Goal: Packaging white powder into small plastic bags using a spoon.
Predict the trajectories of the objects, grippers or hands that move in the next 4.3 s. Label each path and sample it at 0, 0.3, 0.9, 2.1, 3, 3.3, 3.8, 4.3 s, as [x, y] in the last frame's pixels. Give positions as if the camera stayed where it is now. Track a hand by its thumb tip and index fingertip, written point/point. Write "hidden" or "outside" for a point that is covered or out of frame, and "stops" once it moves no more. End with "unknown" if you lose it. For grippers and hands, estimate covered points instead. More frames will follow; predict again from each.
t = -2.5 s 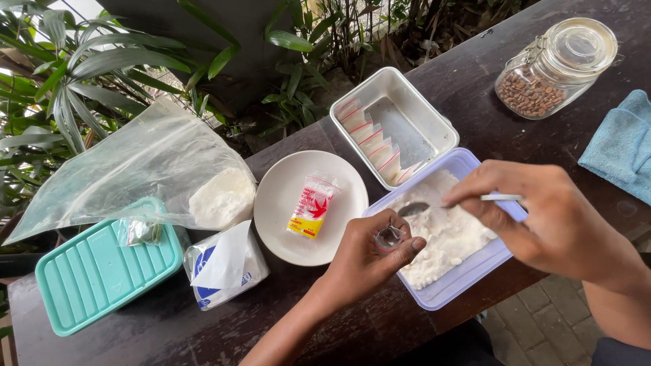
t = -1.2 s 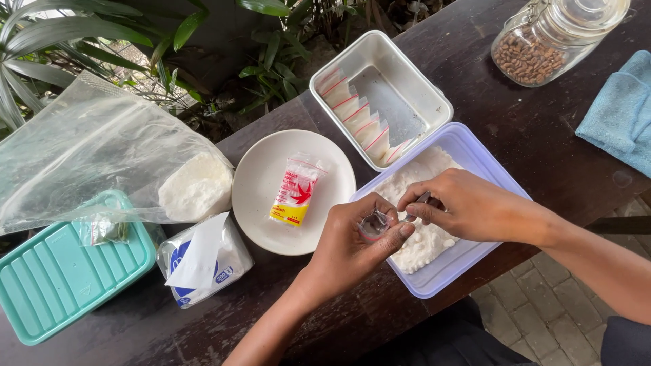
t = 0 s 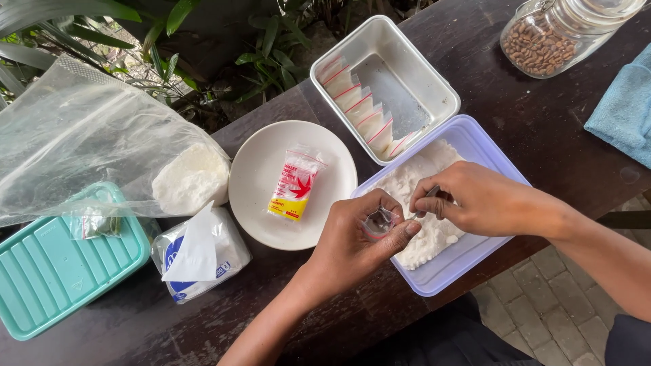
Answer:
small metal spoon: [425, 205] [428, 200] [467, 185] [438, 214] hidden hidden hidden hidden
right hand: [409, 209]/[414, 219] [415, 200]/[415, 216] [473, 167]/[459, 183] [462, 225]/[447, 230] [424, 221]/[411, 170] [610, 356]/[607, 330] [617, 347]/[611, 323] [406, 223]/[394, 178]

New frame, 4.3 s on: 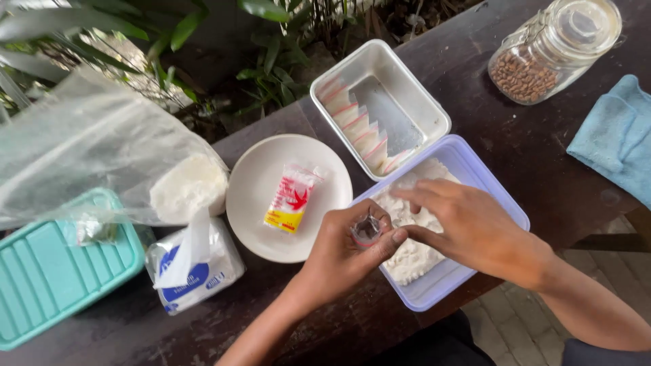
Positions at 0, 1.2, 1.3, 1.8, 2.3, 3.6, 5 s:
small metal spoon: hidden [404, 220] [407, 218] [420, 198] [451, 162] [427, 201] [406, 217]
small clear zip bag with red seal: [366, 231] [367, 233] [368, 233] [368, 233] [370, 235] [344, 223] [359, 226]
left hand: [406, 231]/[385, 239] [404, 234]/[384, 239] [406, 235]/[384, 240] [404, 235]/[386, 240] [406, 238]/[387, 244] [383, 218]/[368, 229] [394, 226]/[376, 230]
right hand: [399, 236]/[388, 193] [390, 214]/[388, 230] [393, 212]/[392, 227] [426, 180]/[418, 192] [467, 131]/[454, 146] [436, 194]/[427, 197] [395, 217]/[392, 217]

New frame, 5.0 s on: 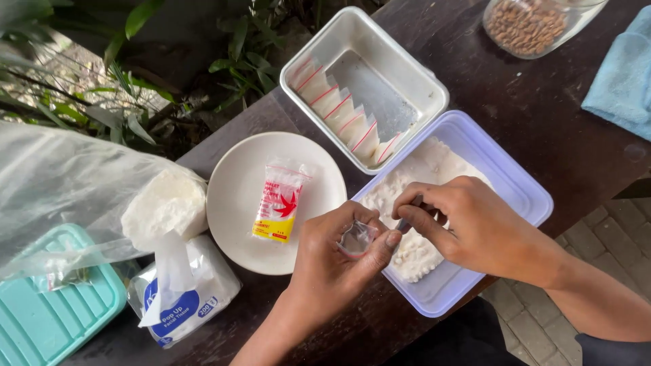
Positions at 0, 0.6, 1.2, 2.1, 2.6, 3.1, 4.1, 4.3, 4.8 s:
small metal spoon: [410, 217] [439, 209] [449, 203] [434, 162] [398, 212] [454, 173] [406, 198] [400, 200] [399, 202]
right hand: [397, 218]/[394, 217] [452, 174]/[440, 193] [464, 164]/[448, 187] [448, 108]/[430, 129] [408, 169]/[400, 184] [476, 144]/[457, 150] [398, 185]/[395, 183] [391, 185]/[390, 193] [389, 189]/[387, 201]

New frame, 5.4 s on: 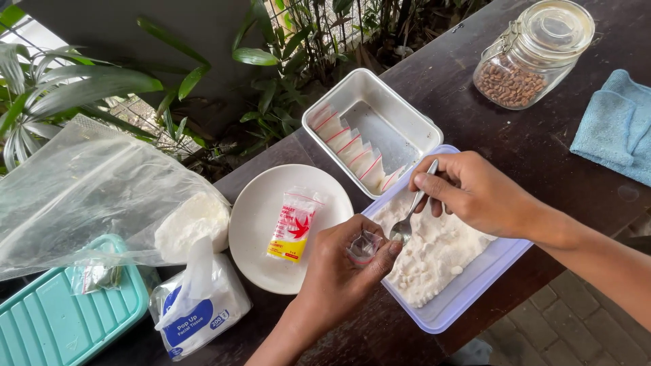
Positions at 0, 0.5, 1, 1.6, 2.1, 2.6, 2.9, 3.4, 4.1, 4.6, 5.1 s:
small metal spoon: [415, 202] [425, 174] [395, 194] [428, 220] [402, 242] stops
small clear zip bag with red seal: [364, 247] [364, 248] [363, 246] [329, 230] [332, 232] [357, 206] [353, 209] [370, 217] [369, 215] [370, 208] [375, 209]
left hand: [399, 244]/[381, 251] [398, 246]/[380, 254] [397, 245]/[375, 253] [366, 224]/[358, 234] [369, 226]/[364, 225] [362, 225]/[367, 198] [357, 217]/[363, 209] [372, 230]/[378, 220] [371, 224]/[381, 209] [378, 228]/[378, 210] [373, 229]/[374, 210]
right hand: [414, 181]/[411, 196] [430, 143]/[424, 164] [402, 177]/[393, 187] [416, 228]/[407, 209] [369, 266]/[346, 208] [354, 231]/[336, 211] [350, 228]/[330, 221] [376, 236]/[367, 248] [375, 221]/[360, 230] [381, 212]/[375, 235] [382, 223]/[372, 214]

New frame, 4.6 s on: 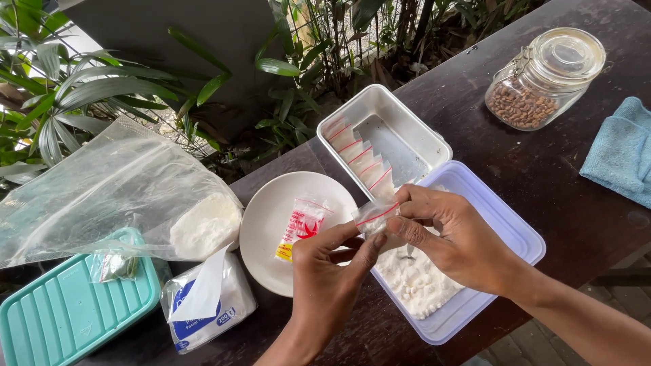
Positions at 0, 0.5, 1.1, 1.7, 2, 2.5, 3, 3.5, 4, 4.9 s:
left hand: [384, 238]/[384, 221] [379, 239]/[381, 221] [387, 241]/[386, 229] [376, 234]/[373, 228] [379, 239]/[379, 229] [375, 241]/[377, 232] [376, 236]/[381, 229] [382, 239]/[383, 228] [371, 230]/[372, 225] [374, 233]/[374, 230]
right hand: [388, 223]/[381, 245] [388, 234]/[379, 225] [388, 228]/[375, 223] [388, 238]/[381, 226] [389, 237]/[382, 222] [389, 238]/[384, 231] [388, 231]/[388, 235] [391, 231]/[387, 232] [391, 244]/[381, 229] [387, 238]/[378, 221]

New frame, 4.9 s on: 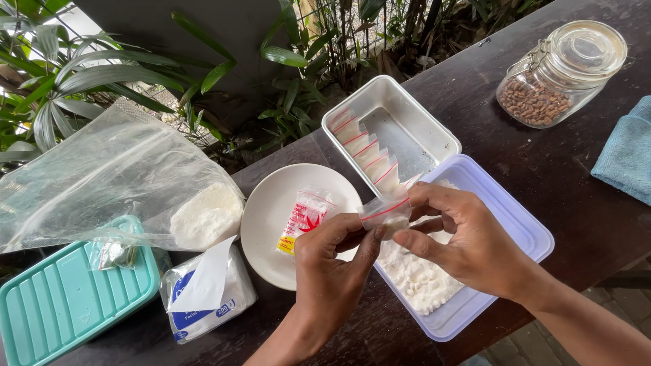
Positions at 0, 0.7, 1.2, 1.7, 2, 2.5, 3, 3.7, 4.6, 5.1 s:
small metal spoon: [414, 249] [414, 249] [414, 249] [414, 249] [414, 249] [414, 249] [414, 249] [414, 249] [407, 231] [408, 236]
small clear zip bag with red seal: [386, 216] [393, 217] [391, 215] [389, 260] [385, 258] [386, 261] [383, 262] [361, 261] stops
left hand: [381, 229]/[381, 226] [389, 232]/[388, 216] [400, 241]/[377, 191] [415, 266]/[398, 261] [430, 264]/[400, 253] [411, 260]/[392, 261] [419, 254]/[392, 256] [409, 249]/[375, 261] [400, 248]/[370, 261] [401, 249]/[371, 260]
right hand: [395, 234]/[385, 217] [412, 225]/[392, 205] [401, 218]/[405, 223] [401, 260]/[397, 252] [401, 278]/[407, 262] [383, 292]/[385, 255] [377, 317]/[395, 275] [419, 228]/[410, 208] [404, 239]/[389, 226] [407, 232]/[409, 242]

